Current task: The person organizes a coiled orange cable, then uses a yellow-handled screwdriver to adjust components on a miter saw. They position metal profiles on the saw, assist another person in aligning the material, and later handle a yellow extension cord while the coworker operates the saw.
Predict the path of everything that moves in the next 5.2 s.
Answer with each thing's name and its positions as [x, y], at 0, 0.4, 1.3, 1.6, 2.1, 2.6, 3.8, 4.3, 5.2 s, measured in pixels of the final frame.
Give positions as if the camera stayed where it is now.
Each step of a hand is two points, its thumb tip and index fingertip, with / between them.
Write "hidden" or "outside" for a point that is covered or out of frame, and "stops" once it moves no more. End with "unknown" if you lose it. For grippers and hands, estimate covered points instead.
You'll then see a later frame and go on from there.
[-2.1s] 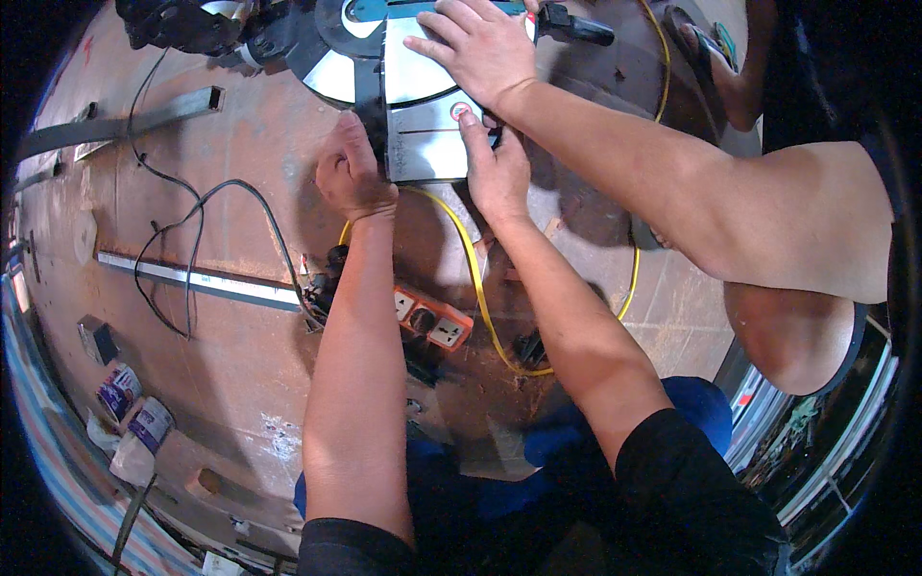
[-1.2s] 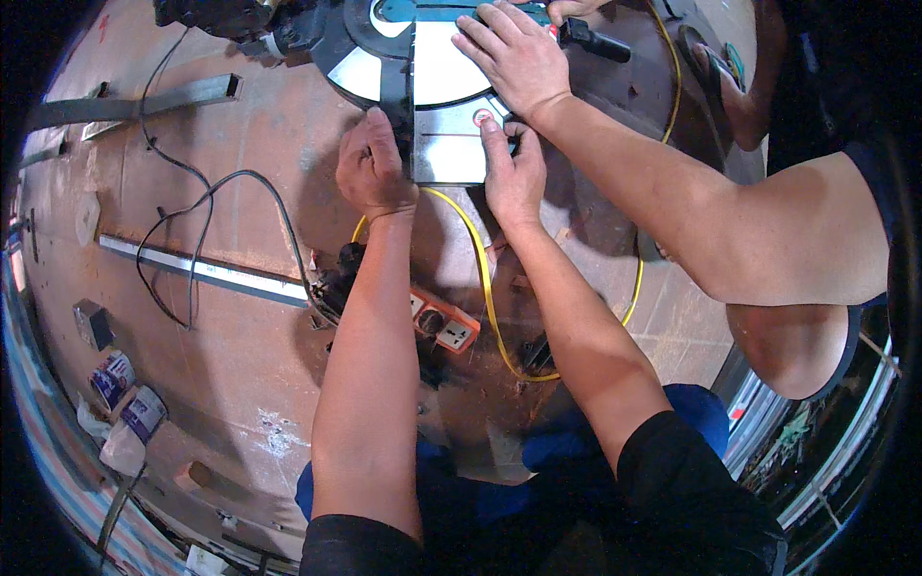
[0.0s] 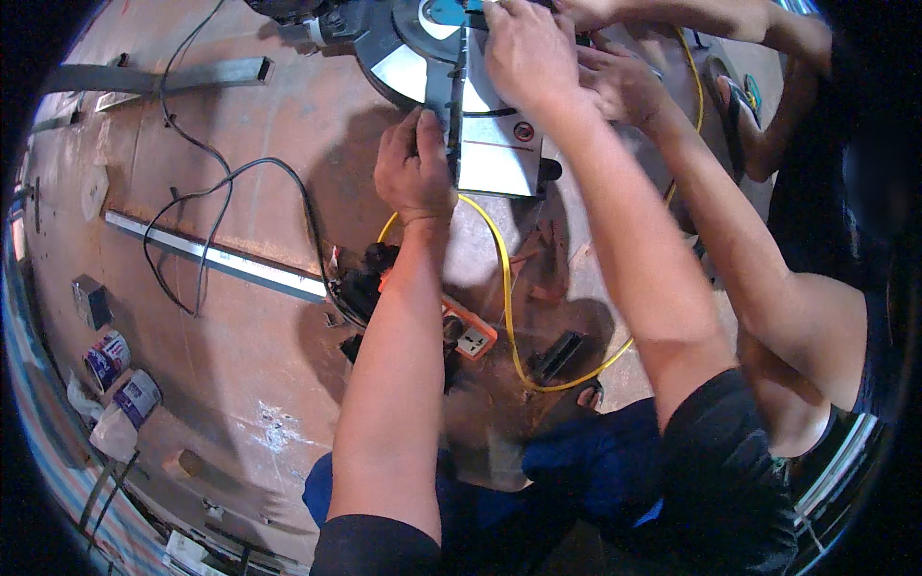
right hand: [492, 24]/[495, 12] [486, 17]/outside [511, 57]/[503, 27] [510, 57]/[498, 25] [530, 108]/[551, 105] [525, 108]/[542, 104] stops

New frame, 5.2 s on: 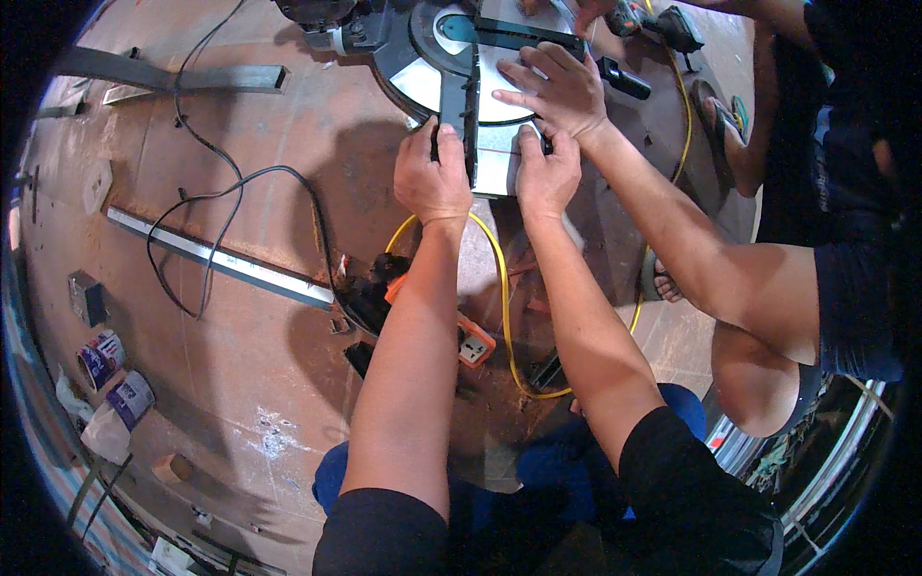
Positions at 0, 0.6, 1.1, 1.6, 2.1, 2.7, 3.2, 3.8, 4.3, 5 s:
left hand: [445, 128]/[433, 121] [446, 129]/[434, 120] [446, 130]/[432, 120] [444, 130]/[433, 122] [443, 130]/[432, 121] [444, 128]/[433, 122] [439, 139]/[425, 139] [410, 424]/[400, 403] [424, 438]/[418, 425] [425, 443]/[413, 425]
right hand: [527, 132]/[539, 127] [576, 74]/[572, 65] [519, 131]/[524, 127] [516, 132]/[519, 130] [513, 134]/[519, 132] [516, 130]/[522, 131] [510, 130]/[515, 129] [521, 146]/[525, 124] [539, 530]/[541, 506] [590, 567]/[565, 539]

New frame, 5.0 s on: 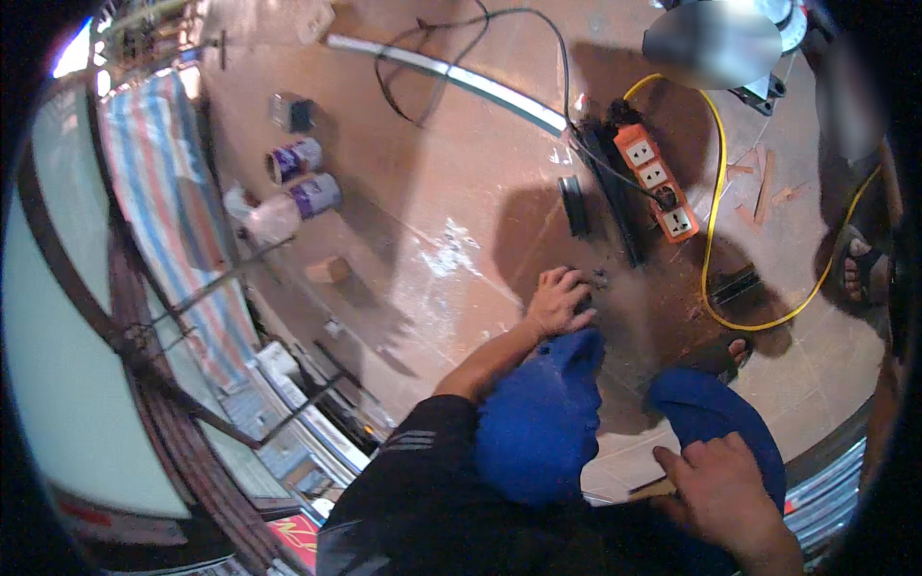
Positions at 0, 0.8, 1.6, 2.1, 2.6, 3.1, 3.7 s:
left hand: [590, 312]/[587, 289] [484, 526]/[467, 506] unknown
right hand: [659, 509]/[663, 460] [561, 550]/[571, 534] outside outside outside outside outside

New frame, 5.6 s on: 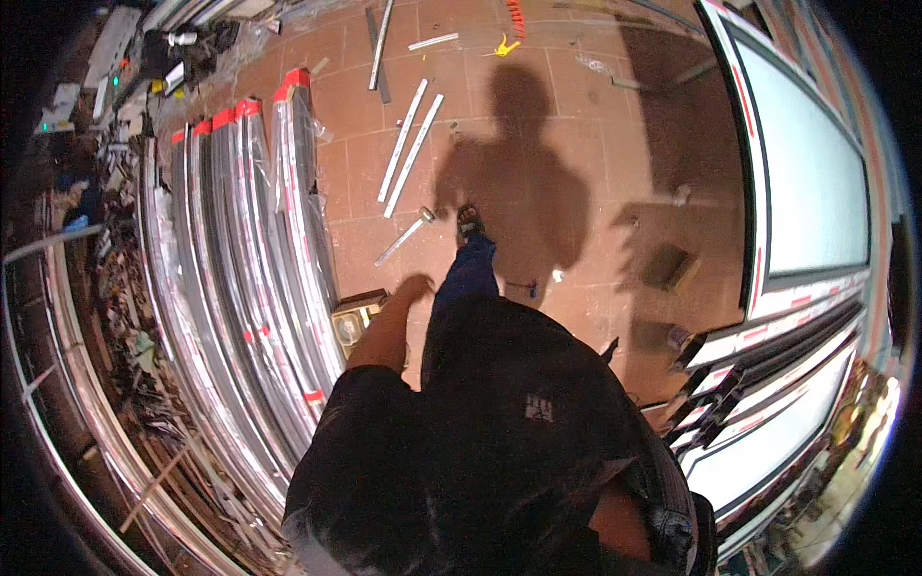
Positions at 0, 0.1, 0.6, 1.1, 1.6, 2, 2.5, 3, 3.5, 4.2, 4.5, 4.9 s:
orange coiled air hose with yellow blow gun: [516, 32] [516, 32] [516, 32] [516, 32] [516, 32] [516, 32] [522, 25] [490, 7] outside outside outside outside
left hand: [438, 286]/[433, 288] [430, 235]/[429, 242] [378, 264]/[382, 271] [399, 149]/[401, 155] [387, 120]/[393, 131] [421, 74]/[420, 85] [465, 75]/[454, 86] [445, 69]/[446, 83] [383, 35]/[386, 47] [326, 22]/[330, 36] [340, 22]/[344, 33] outside
right hand: [596, 348]/[590, 349] [599, 328]/[593, 330] [582, 161]/[580, 166] [569, 53]/[571, 57] outside [514, 35]/[521, 43] [514, 24]/[518, 31] [487, 17]/[490, 20] outside outside outside outside

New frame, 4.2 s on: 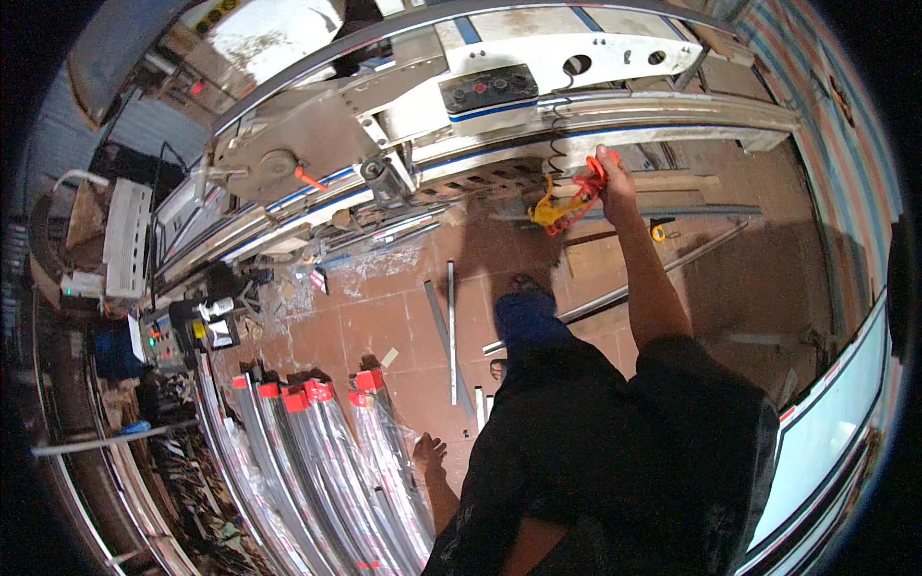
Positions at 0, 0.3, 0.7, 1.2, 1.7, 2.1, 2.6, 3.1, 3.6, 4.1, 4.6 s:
orange coiled air hose with yellow blow gun: [576, 199] [612, 145] [627, 101] [620, 92] [623, 90] [638, 79] [655, 135] [657, 137] [643, 96] stops
left hand: [425, 433]/[430, 436] [436, 420]/[441, 425] [417, 333]/[419, 338] [421, 319]/[421, 326] [431, 315]/[430, 320] [429, 301]/[425, 308] [421, 308]/[419, 314] [423, 293]/[418, 301] [423, 301]/[423, 309] [423, 309]/[422, 317] [422, 309]/[418, 312]
right hand: [603, 150]/[595, 163] [615, 119]/[621, 117] [629, 78]/[633, 80] [635, 69]/[635, 72] [640, 67]/[640, 67] [675, 64]/[669, 57] [678, 122]/[672, 116] [685, 124]/[683, 118] [659, 92]/[667, 93] [657, 103]/[662, 102] [658, 108]/[658, 107]

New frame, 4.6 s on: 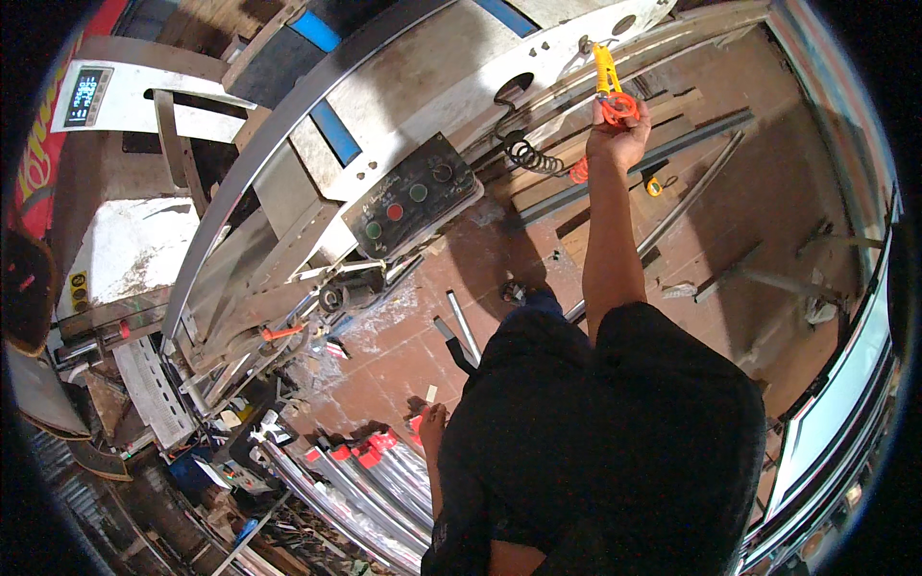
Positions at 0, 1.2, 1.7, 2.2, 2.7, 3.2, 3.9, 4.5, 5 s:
left hand: [444, 407]/[441, 404] [518, 433]/[523, 431] [605, 441]/[611, 432] [647, 492]/[650, 480] [680, 506]/[677, 500] [714, 524]/[713, 523] [690, 536]/[688, 529] [662, 561]/[660, 551] [667, 572]/[669, 566]
right hand: [643, 111]/[640, 101] [490, 243]/[499, 245] [424, 393]/[428, 389] [529, 503]/[525, 500] [595, 561]/[592, 556] [623, 560]/[627, 555] [612, 573]/[613, 566] outside outside

